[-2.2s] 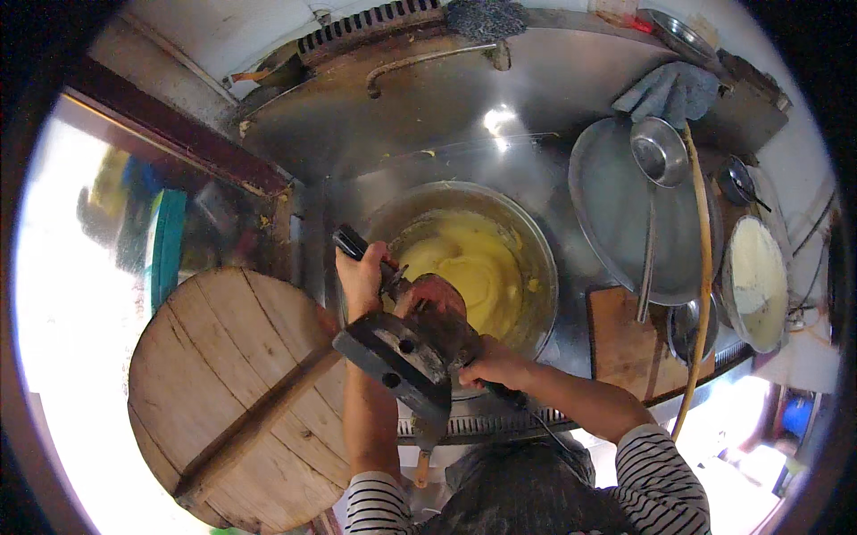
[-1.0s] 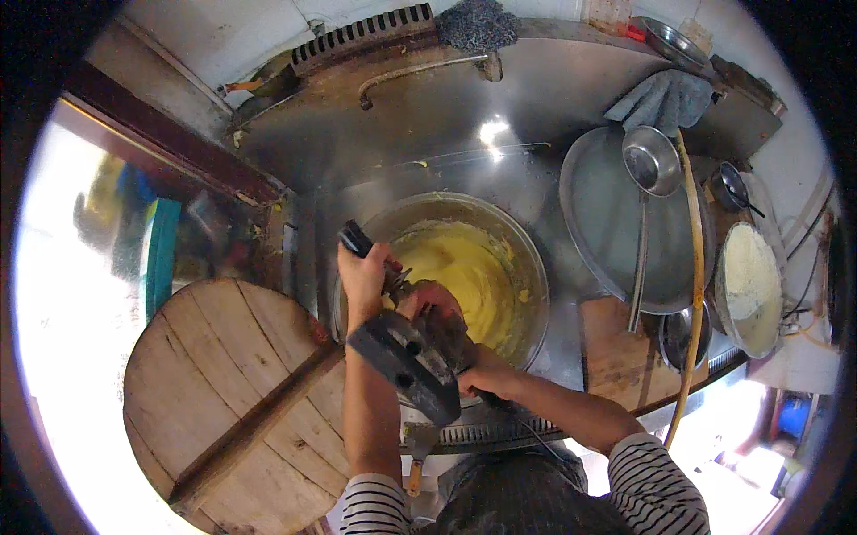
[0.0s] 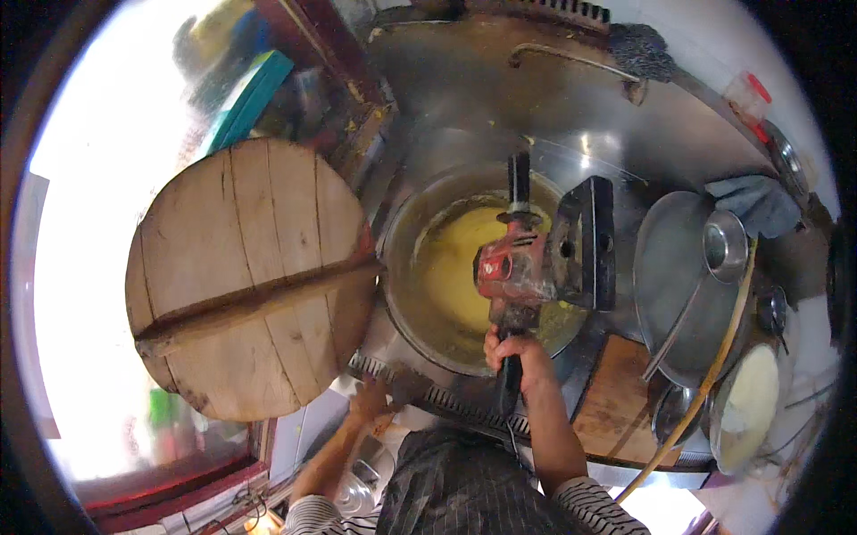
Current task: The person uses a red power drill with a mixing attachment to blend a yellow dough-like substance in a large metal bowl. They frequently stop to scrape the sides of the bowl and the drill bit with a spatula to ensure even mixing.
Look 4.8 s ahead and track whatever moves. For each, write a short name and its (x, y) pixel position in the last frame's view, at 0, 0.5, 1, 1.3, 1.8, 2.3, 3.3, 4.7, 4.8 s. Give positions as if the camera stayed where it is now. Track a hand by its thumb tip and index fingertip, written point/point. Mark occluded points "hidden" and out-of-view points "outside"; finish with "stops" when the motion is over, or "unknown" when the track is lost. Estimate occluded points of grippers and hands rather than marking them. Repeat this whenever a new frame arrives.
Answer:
red power drill mixer: (525, 265) (587, 259) (561, 289) (494, 241) (580, 226) (584, 297) (586, 244) (569, 240) (575, 236)
metal spatula with wooden handle: (395, 400) (386, 395) (468, 371) (555, 331) (574, 290) (386, 287) (435, 190) (433, 320) (420, 279)
left hand: (396, 401)/(384, 369) (392, 400)/(389, 392) (441, 379)/(454, 364) (519, 334)/(518, 323) (542, 307)/(541, 297) (398, 309)/(396, 296) (425, 221)/(424, 212) (428, 313)/(425, 301) (422, 305)/(419, 295)
right hand: (503, 352)/(494, 333) (548, 336)/(547, 316) (534, 371)/(527, 353) (481, 325)/(477, 321) (548, 301)/(541, 289) (552, 381)/(546, 360) (563, 322)/(557, 300) (546, 316)/(535, 295) (551, 312)/(540, 291)

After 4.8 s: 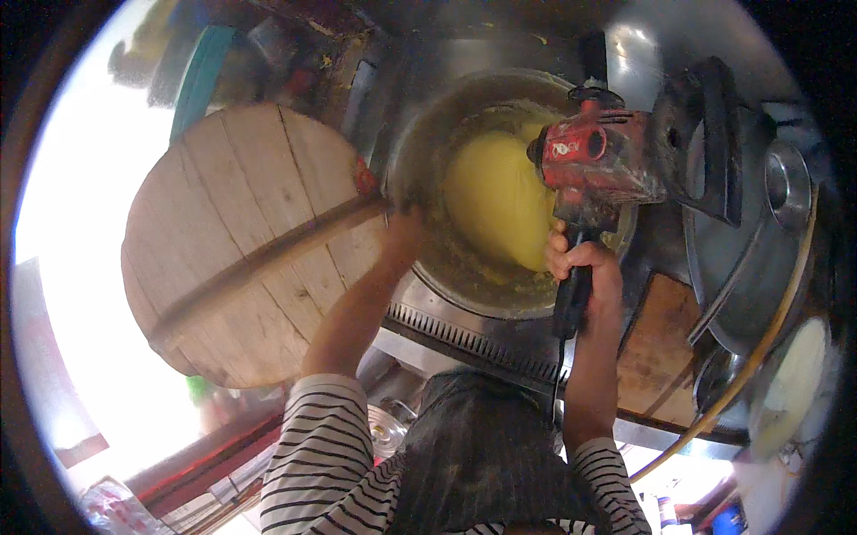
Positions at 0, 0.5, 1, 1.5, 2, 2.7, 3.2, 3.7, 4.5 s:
red power drill mixer: (603, 158) (652, 195) (624, 237) (563, 167) (622, 160) (591, 242) (559, 159) (602, 181) (471, 248)
metal spatula with wooden handle: (428, 217) (492, 283) (443, 288) (418, 246) (415, 289) (347, 310) (372, 323) (396, 333) (396, 333)
left hand: (439, 242)/(436, 231) (480, 283)/(483, 269) (452, 298)/(456, 290) (421, 280)/(420, 269) (420, 281)/(433, 274) (367, 314)/(370, 301) (388, 340)/(386, 325) (412, 300)/(411, 281) (428, 133)/(420, 128)
right hand: (575, 259)/(561, 230) (610, 297)/(602, 262) (586, 353)/(578, 316) (547, 279)/(536, 250) (587, 269)/(577, 238) (559, 356)/(552, 323) (542, 265)/(531, 237) (583, 294)/(576, 267) (499, 313)/(507, 313)

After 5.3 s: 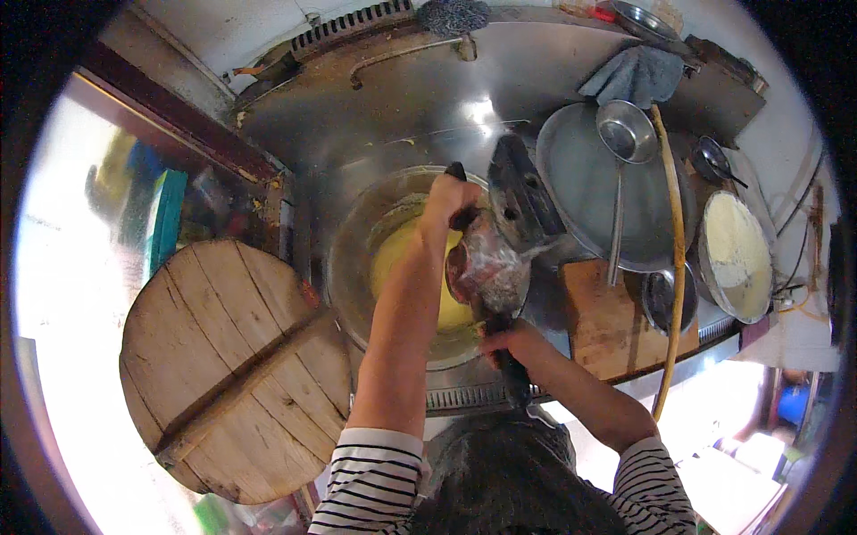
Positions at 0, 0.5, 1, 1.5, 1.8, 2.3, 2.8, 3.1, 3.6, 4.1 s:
red power drill mixer: (490, 259) (407, 297) (457, 272) (432, 295) (406, 292) (472, 265) (410, 297) (406, 294) (478, 262) (426, 325)
left hand: (477, 191)/(468, 195) (371, 214)/(353, 204) (432, 192)/(433, 192) (388, 213)/(368, 203) (361, 216)/(354, 212) (450, 189)/(448, 193) (372, 215)/(352, 205) (362, 211)/(350, 209) (452, 195)/(445, 198) (359, 276)/(353, 281)
right hand: (483, 346)/(488, 346) (431, 349)/(434, 333) (463, 364)/(469, 363) (446, 363)/(447, 357) (442, 346)/(445, 324) (476, 365)/(481, 364) (443, 353)/(442, 345) (444, 344)/(448, 335) (487, 362)/(489, 359) (465, 348)/(467, 329)

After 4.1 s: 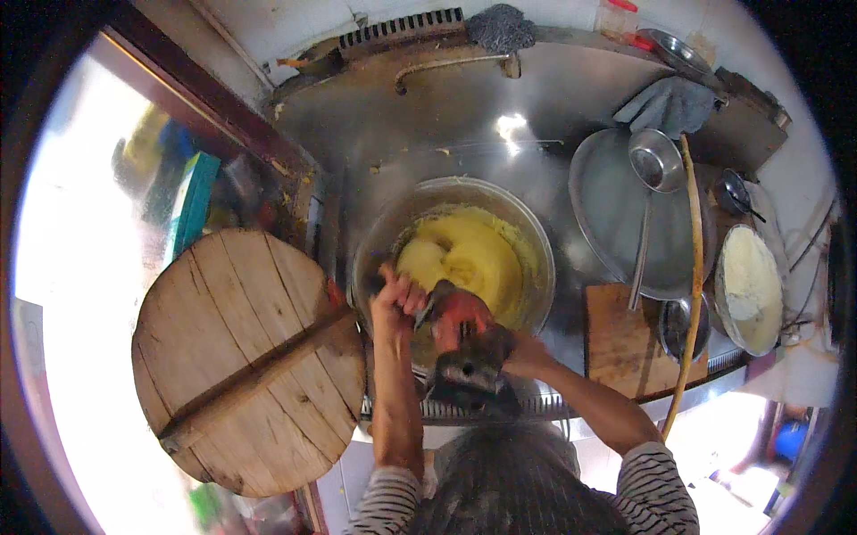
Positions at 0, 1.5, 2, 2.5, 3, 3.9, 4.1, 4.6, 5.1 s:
red power drill mixer: (463, 334) (487, 333) (475, 321) (468, 324) (484, 289) (452, 291) (517, 281) (481, 296) (467, 286)
left hand: (407, 279)/(399, 282) (411, 301)/(403, 307) (380, 277)/(376, 283) (392, 290)/(384, 295) (386, 257)/(390, 264) (439, 206)/(440, 209) (512, 197)/(499, 200) (447, 211)/(421, 204) (454, 199)/(447, 198)
right hand: (495, 361)/(499, 343) (529, 351)/(534, 329) (520, 353)/(529, 348) (517, 339)/(521, 327) (544, 332)/(565, 329) (474, 368)/(484, 372) (513, 365)/(511, 364) (488, 373)/(479, 360) (485, 354)/(489, 353)

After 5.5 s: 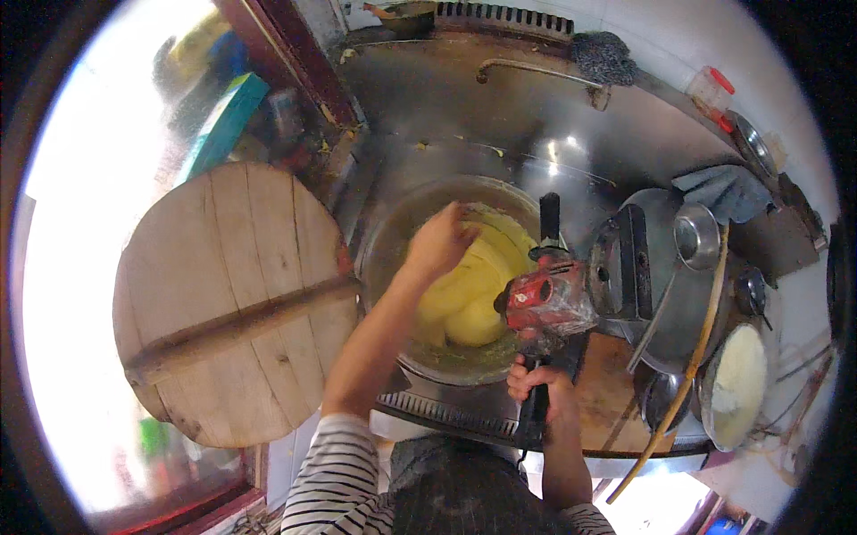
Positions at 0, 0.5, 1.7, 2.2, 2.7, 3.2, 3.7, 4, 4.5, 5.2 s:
red power drill mixer: (556, 300) (512, 255) (567, 311) (522, 270) (571, 281) (575, 319) (534, 311) (522, 282) (556, 265) (584, 323)
metal spatula with wooden handle: (392, 381) (375, 390) (402, 144) (406, 189) (439, 138) (491, 149) (419, 190) (424, 185) (397, 227) (380, 207)
left hand: (472, 234)/(458, 219) (364, 405)/(362, 391) (424, 157)/(422, 159) (393, 217)/(389, 209) (419, 153)/(422, 147) (465, 163)/(471, 162) (402, 218)/(402, 211) (436, 211)/(439, 205) (383, 250)/(385, 243) (387, 225)/(381, 222)
right hand: (531, 378)/(522, 361) (498, 336)/(488, 317) (550, 377)/(533, 357) (512, 336)/(501, 322) (551, 346)/(540, 325) (554, 384)/(546, 363) (531, 387)/(518, 363) (517, 356)/(501, 338) (535, 338)/(526, 318) (562, 392)/(552, 372)

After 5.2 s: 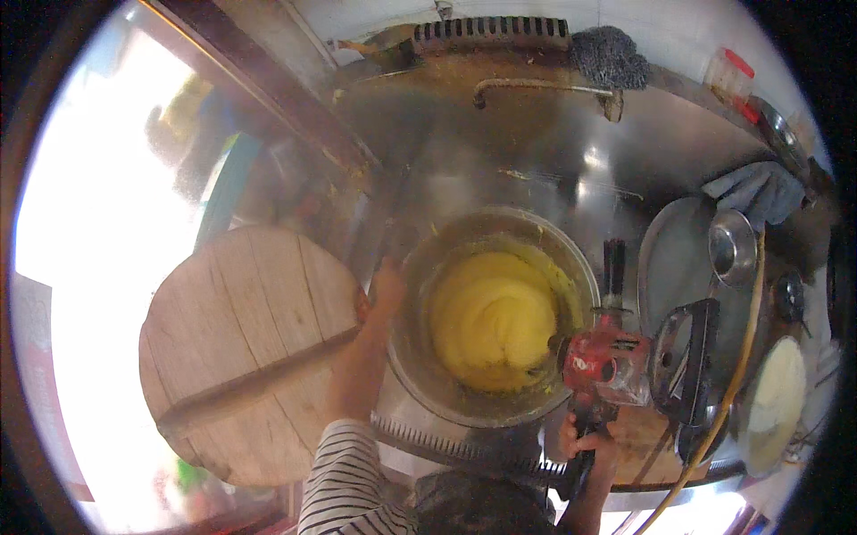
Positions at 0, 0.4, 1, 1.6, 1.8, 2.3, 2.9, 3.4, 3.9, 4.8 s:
red power drill mixer: (611, 366) (570, 351) (571, 307) (612, 378) (614, 385) (558, 333) (596, 315) (615, 397) (569, 345) (593, 316)
metal spatula with wooden handle: (396, 251) (429, 287) (429, 366) (453, 224) (454, 225) (389, 347) (441, 330) (512, 228) (431, 243) (443, 380)
left hand: (408, 265)/(402, 262) (419, 308)/(417, 298) (406, 383)/(409, 380) (444, 235)/(442, 233) (438, 245)/(437, 241) (387, 372)/(388, 363) (416, 347)/(416, 333) (499, 231)/(499, 225) (422, 272)/(423, 267) (431, 372)/(431, 364)
right hand: (584, 440)/(576, 418) (554, 433)/(545, 411) (550, 388)/(542, 365) (580, 454)/(572, 428) (584, 461)/(576, 436) (539, 415)/(528, 392) (568, 397)/(563, 372) (579, 465)/(572, 442) (547, 428)/(536, 404) (574, 406)/(567, 380)

